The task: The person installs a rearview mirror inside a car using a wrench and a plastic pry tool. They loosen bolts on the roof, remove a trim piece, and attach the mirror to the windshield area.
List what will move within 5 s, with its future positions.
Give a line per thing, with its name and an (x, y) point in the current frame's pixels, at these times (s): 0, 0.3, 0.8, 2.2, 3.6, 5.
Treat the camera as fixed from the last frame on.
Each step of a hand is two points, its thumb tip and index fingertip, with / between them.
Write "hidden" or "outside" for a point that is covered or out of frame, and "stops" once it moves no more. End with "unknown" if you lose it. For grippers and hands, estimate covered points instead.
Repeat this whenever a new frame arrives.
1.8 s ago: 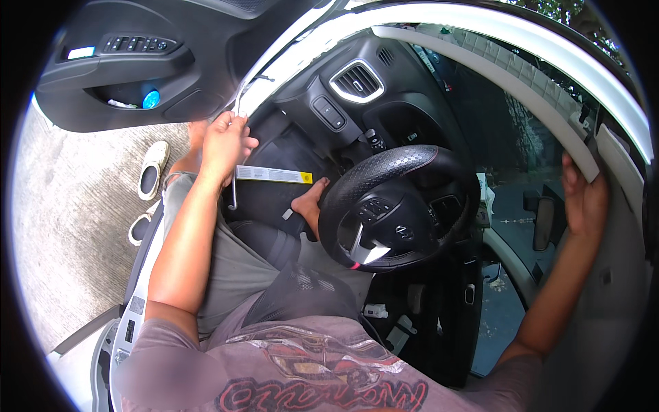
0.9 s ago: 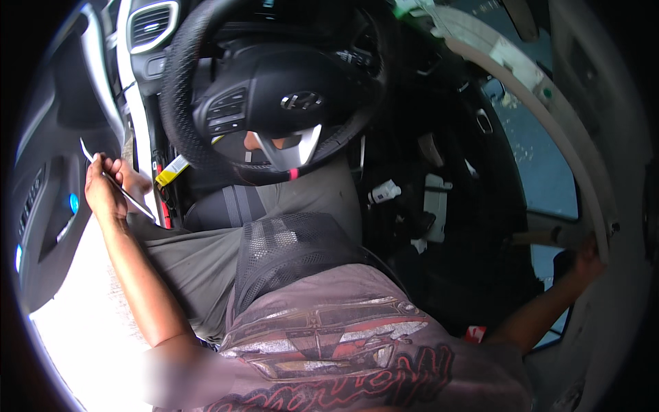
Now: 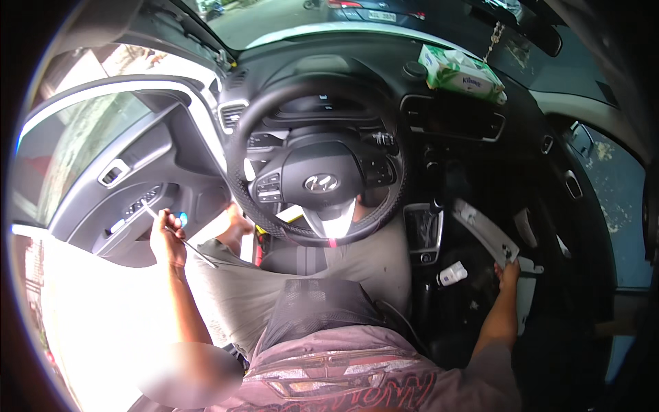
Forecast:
long grey plastic pillar trim: (486, 233) (479, 229) (478, 228) (525, 249) stops
metal forked pry tool: (177, 236) (177, 232) (201, 235) (458, 220) (532, 156) (616, 102)
left hand: (159, 212)/(166, 212) (162, 200)/(169, 199) (201, 200)/(198, 200) outside (460, 54)/(458, 29) unknown
right hand: (509, 256)/(508, 250) (497, 253)/(494, 250) (496, 256)/(493, 256) (452, 224)/(437, 225) (531, 167)/(531, 145) (618, 112)/(608, 97)

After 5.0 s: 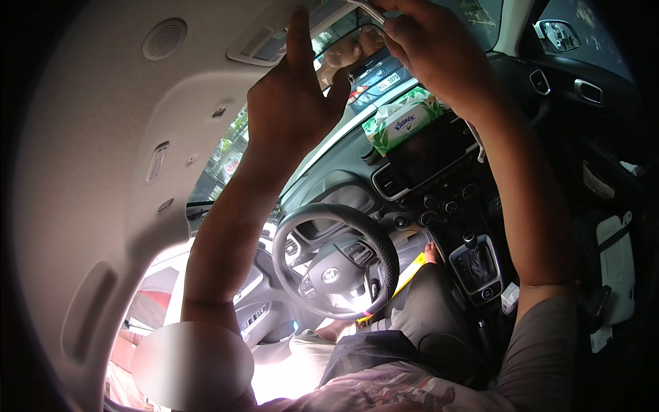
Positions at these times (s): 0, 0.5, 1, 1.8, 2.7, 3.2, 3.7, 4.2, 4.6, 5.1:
metal forked pry tool: (379, 16) (348, 9) (344, 5) hidden (350, 38) (340, 104) (338, 133) (317, 111) (327, 123) (322, 168)
left hand: (346, 76)/(303, 13) (359, 57)/(306, 3) (353, 68)/(309, 0) (362, 60)/outside (314, 104)/(282, 53) (276, 128)/(258, 65) (277, 128)/(270, 66) (230, 151)/(254, 92) (216, 223)/(161, 116) (182, 206)/(187, 130)
right hand: (389, 18)/(377, 27) (360, 9)/(347, 11) (352, 12)/outside (350, 1)/outside (354, 48)/(345, 42) (348, 113)/(337, 106) (346, 141)/(336, 136) (323, 122)/(305, 119) (334, 133)/(314, 129) (338, 182)/(311, 162)

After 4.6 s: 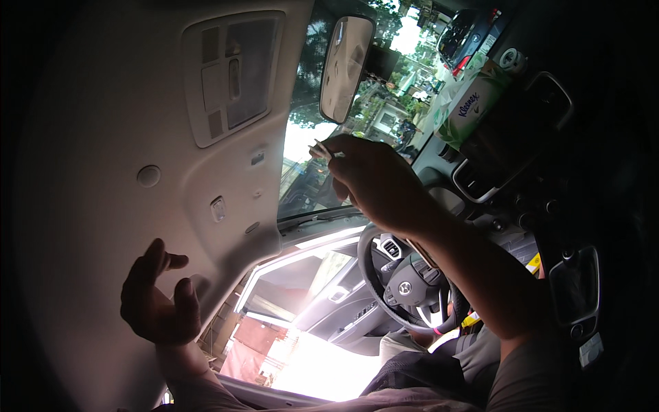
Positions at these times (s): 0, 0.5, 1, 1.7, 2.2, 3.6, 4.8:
metal forked pry tool: (329, 154) (319, 208) (331, 224) (390, 210) (396, 211) (401, 210) (399, 217)
left hand: (185, 283)/(152, 239) (201, 260)/(185, 223) (205, 229)/(197, 191) (194, 112)/(182, 23) (197, 136)/(177, 51) unknown
right hand: (334, 165)/(322, 162) (336, 221)/(311, 203) (345, 236)/(324, 220) (402, 220)/(384, 217) (408, 220)/(389, 219) (410, 218)/(391, 210) (409, 225)/(390, 222)

